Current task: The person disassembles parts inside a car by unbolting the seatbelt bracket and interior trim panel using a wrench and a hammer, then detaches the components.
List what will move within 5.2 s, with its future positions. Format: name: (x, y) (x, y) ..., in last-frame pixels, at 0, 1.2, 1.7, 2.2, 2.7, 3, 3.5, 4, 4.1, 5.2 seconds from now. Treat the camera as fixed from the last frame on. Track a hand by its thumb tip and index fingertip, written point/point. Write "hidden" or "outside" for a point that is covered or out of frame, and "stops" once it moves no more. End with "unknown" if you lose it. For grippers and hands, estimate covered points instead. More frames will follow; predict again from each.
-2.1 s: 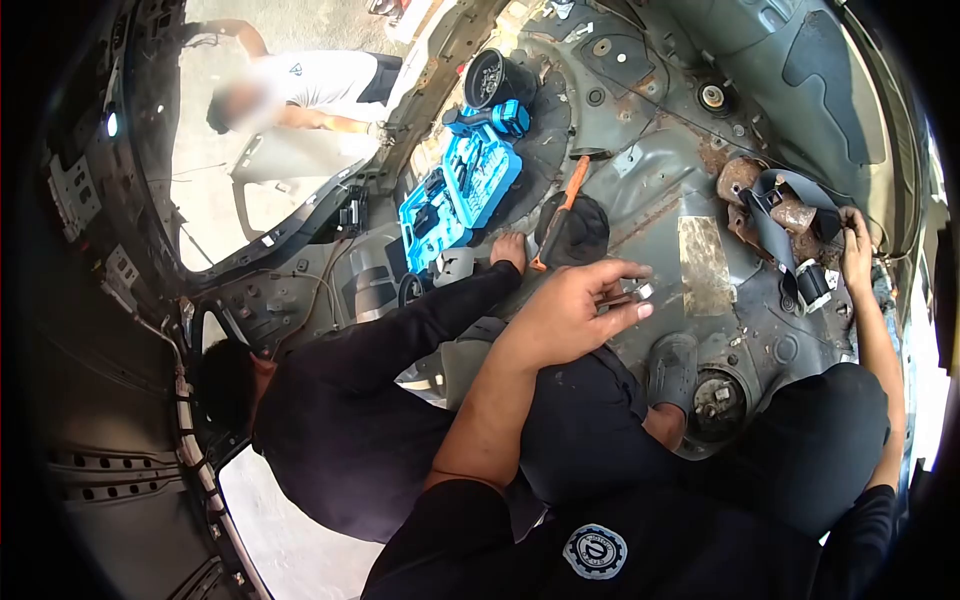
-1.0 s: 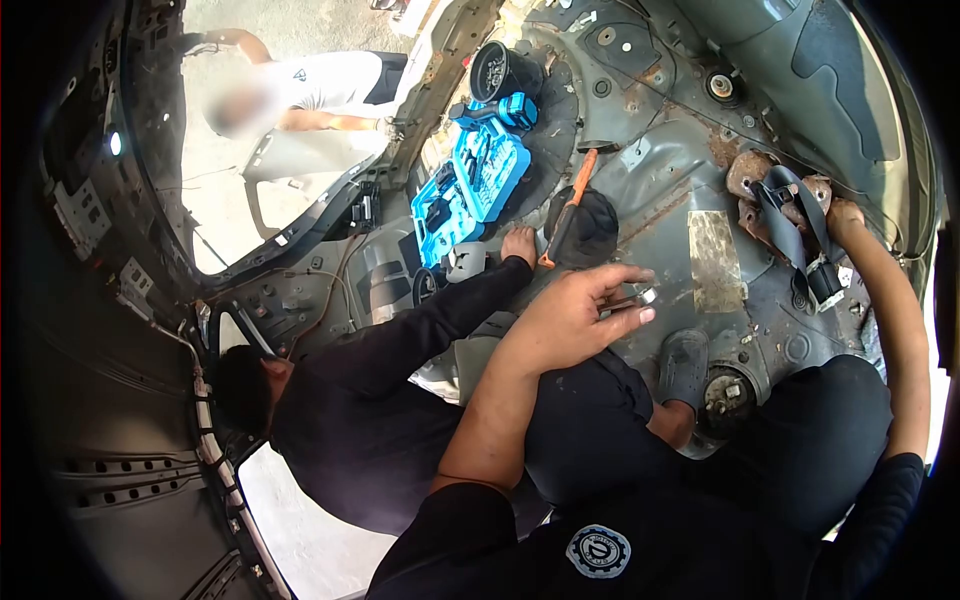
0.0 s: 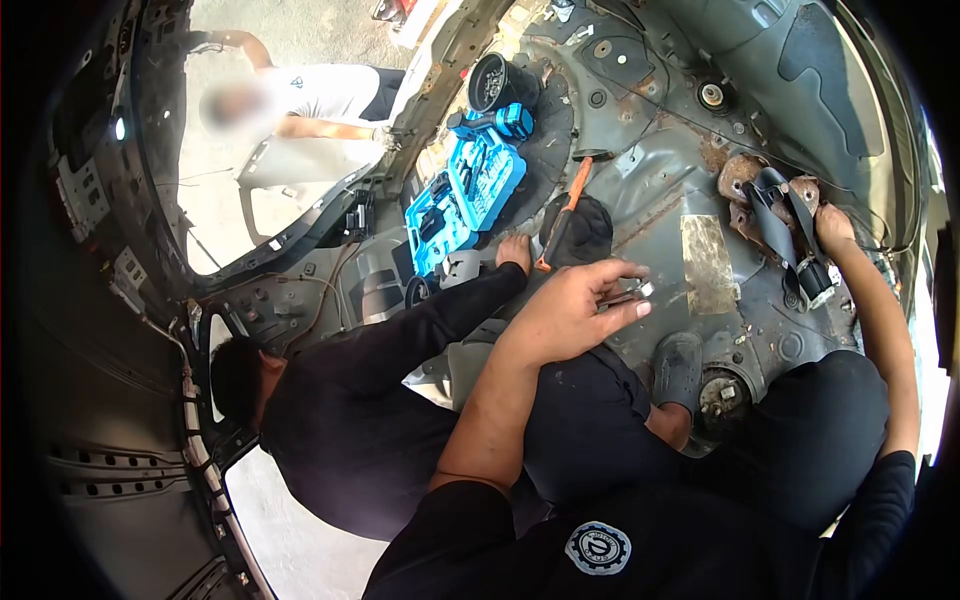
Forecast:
silver ratcheting combination wrench: (621, 295) (633, 281) (641, 268) (643, 271) (642, 262) (647, 254) (634, 256) (631, 278) (635, 281) (677, 277)
gray seatbelt with retractor: (790, 237) (786, 236) (784, 239) (783, 240) (787, 246) (822, 232) (824, 286) (858, 312) (863, 316) (858, 224)
left hand: (644, 314)/(645, 279) (654, 304)/(660, 266) (664, 291)/(666, 256) (667, 293)/(669, 258) (665, 283)/(666, 251) (668, 274)/(668, 246) (656, 279)/(660, 247) (655, 297)/(658, 260) (657, 300)/(664, 262) (689, 308)/(693, 258)
right hand: (820, 216)/(821, 215) (819, 218)/(817, 217) (795, 266)/(806, 244) (792, 269)/(796, 255) (764, 184)/(772, 176) (757, 199)/(756, 190) (772, 307)/(766, 292) (871, 350)/(868, 345) (878, 324)/(874, 313) (801, 316)/(778, 313)

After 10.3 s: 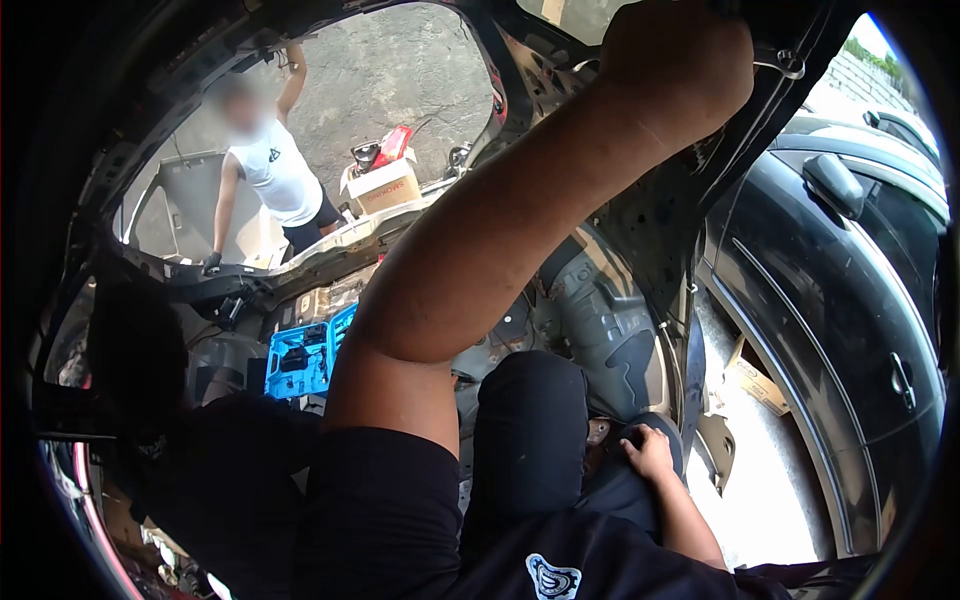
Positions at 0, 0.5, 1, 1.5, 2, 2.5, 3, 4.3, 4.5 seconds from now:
left hand: (730, 47)/(717, 40) (731, 43)/(718, 32) (740, 55)/(721, 41) (738, 59)/(714, 45) (749, 52)/(724, 39) (758, 44)/(733, 32) (732, 44)/(705, 28) (758, 53)/(728, 38) (755, 61)/(726, 39)

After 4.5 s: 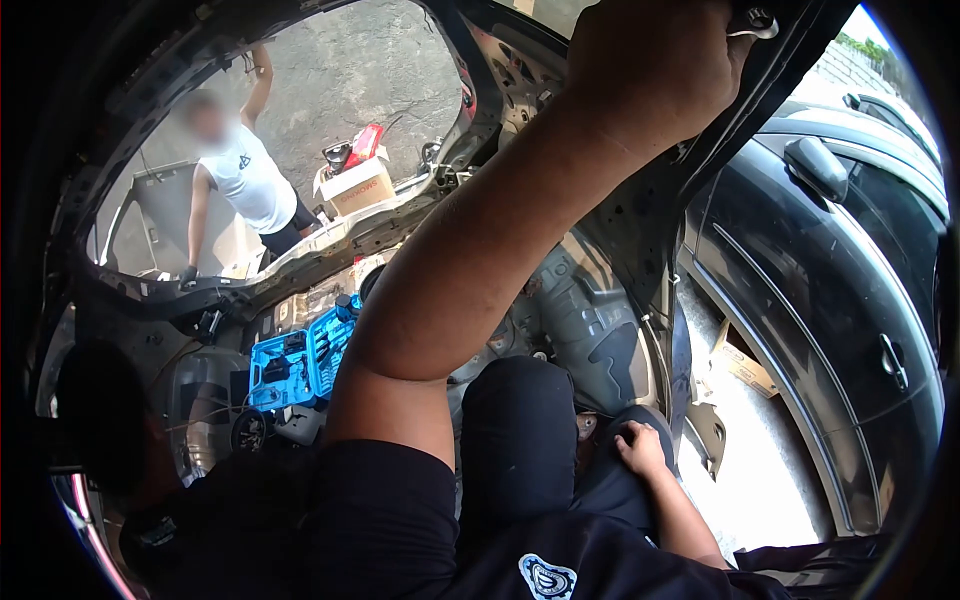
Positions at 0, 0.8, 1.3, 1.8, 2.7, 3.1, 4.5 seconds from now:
silver ratcheting combination wrench: (741, 30) (712, 19) (742, 32) (748, 28) hidden hidden (700, 5)
left hand: (745, 42)/(710, 18) (760, 48)/(722, 29) (762, 46)/(728, 23) (726, 29)/(694, 5) (737, 45)/(717, 13) (754, 50)/(734, 27) (753, 49)/(708, 43)

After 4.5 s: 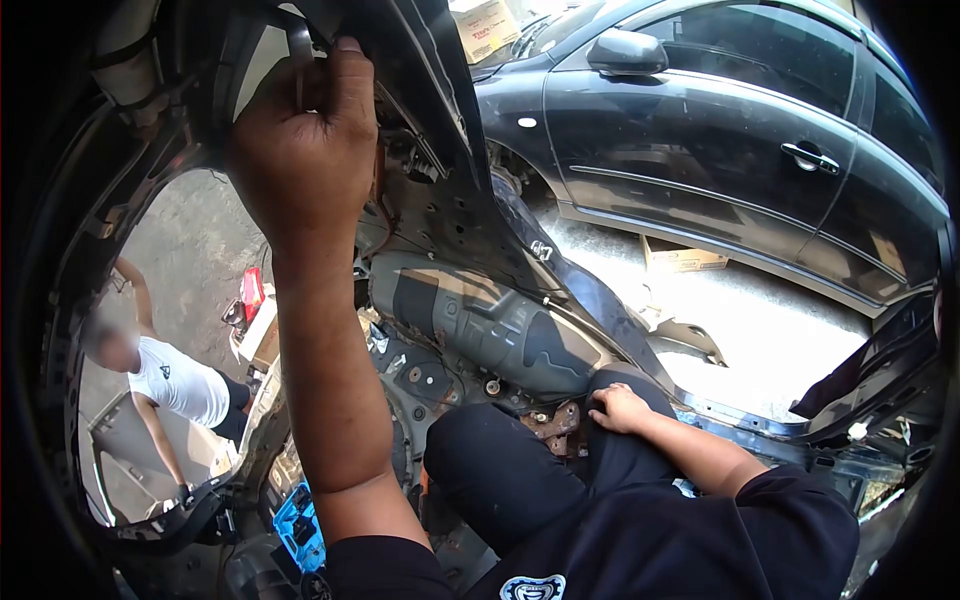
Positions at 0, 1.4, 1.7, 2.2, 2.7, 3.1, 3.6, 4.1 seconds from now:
silver ratcheting combination wrench: (300, 67) (321, 68) (309, 71) (292, 77) (271, 76) (270, 109) (268, 218) (501, 304)
threaded steel bolt: hidden hidden hidden hidden (340, 58) (345, 56) (313, 114) (530, 328)
left hand: (371, 53)/(340, 85) (331, 64)/(308, 70) (352, 58)/(310, 67) (369, 56)/(338, 104) (334, 41)/(337, 94) (345, 64)/(337, 82) (326, 146)/(321, 147) (523, 325)/(508, 319)
right hand: (592, 415)/(596, 402) (591, 414)/(594, 400) (590, 415)/(593, 403) (591, 416)/(594, 402) (594, 415)/(597, 402) (594, 414)/(596, 399) (592, 409)/(595, 396) (531, 325)/(524, 327)

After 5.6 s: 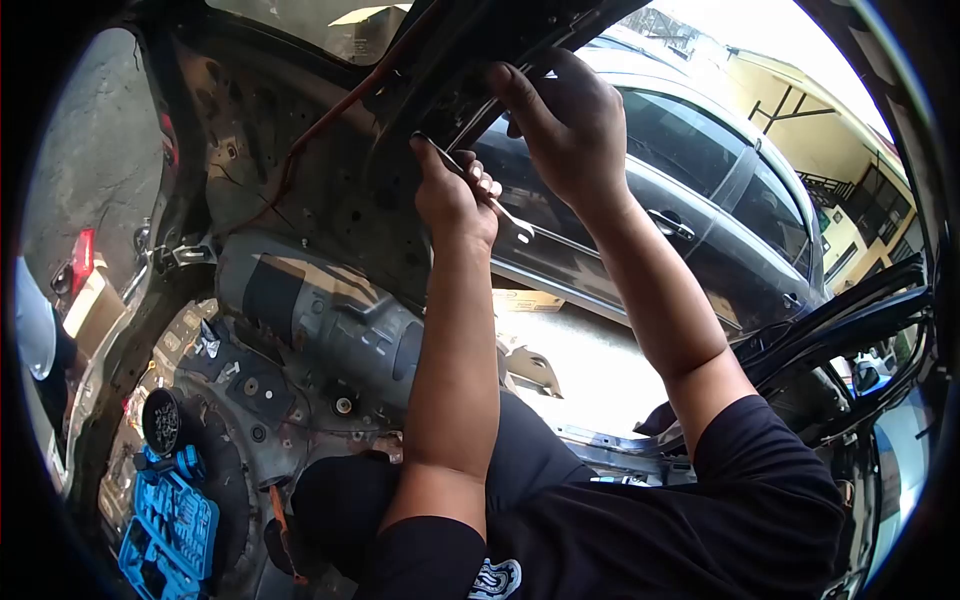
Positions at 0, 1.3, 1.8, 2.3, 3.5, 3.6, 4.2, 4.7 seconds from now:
silver ratcheting combination wrench: (474, 186) (417, 141) (469, 182) (410, 164) (418, 161) (417, 160) (410, 166) (413, 167)
left hand: (413, 141)/(468, 155) (420, 138)/(413, 168) (427, 136)/(461, 166) (429, 143)/(421, 141) (428, 141)/(415, 129) stops
right hand: (492, 76)/(512, 76) (499, 42)/(524, 70) (495, 42)/(515, 63) (493, 49)/(526, 70) (501, 43)/(516, 47) (511, 40)/(507, 21) (496, 42)/(524, 60) (492, 46)/(524, 62)

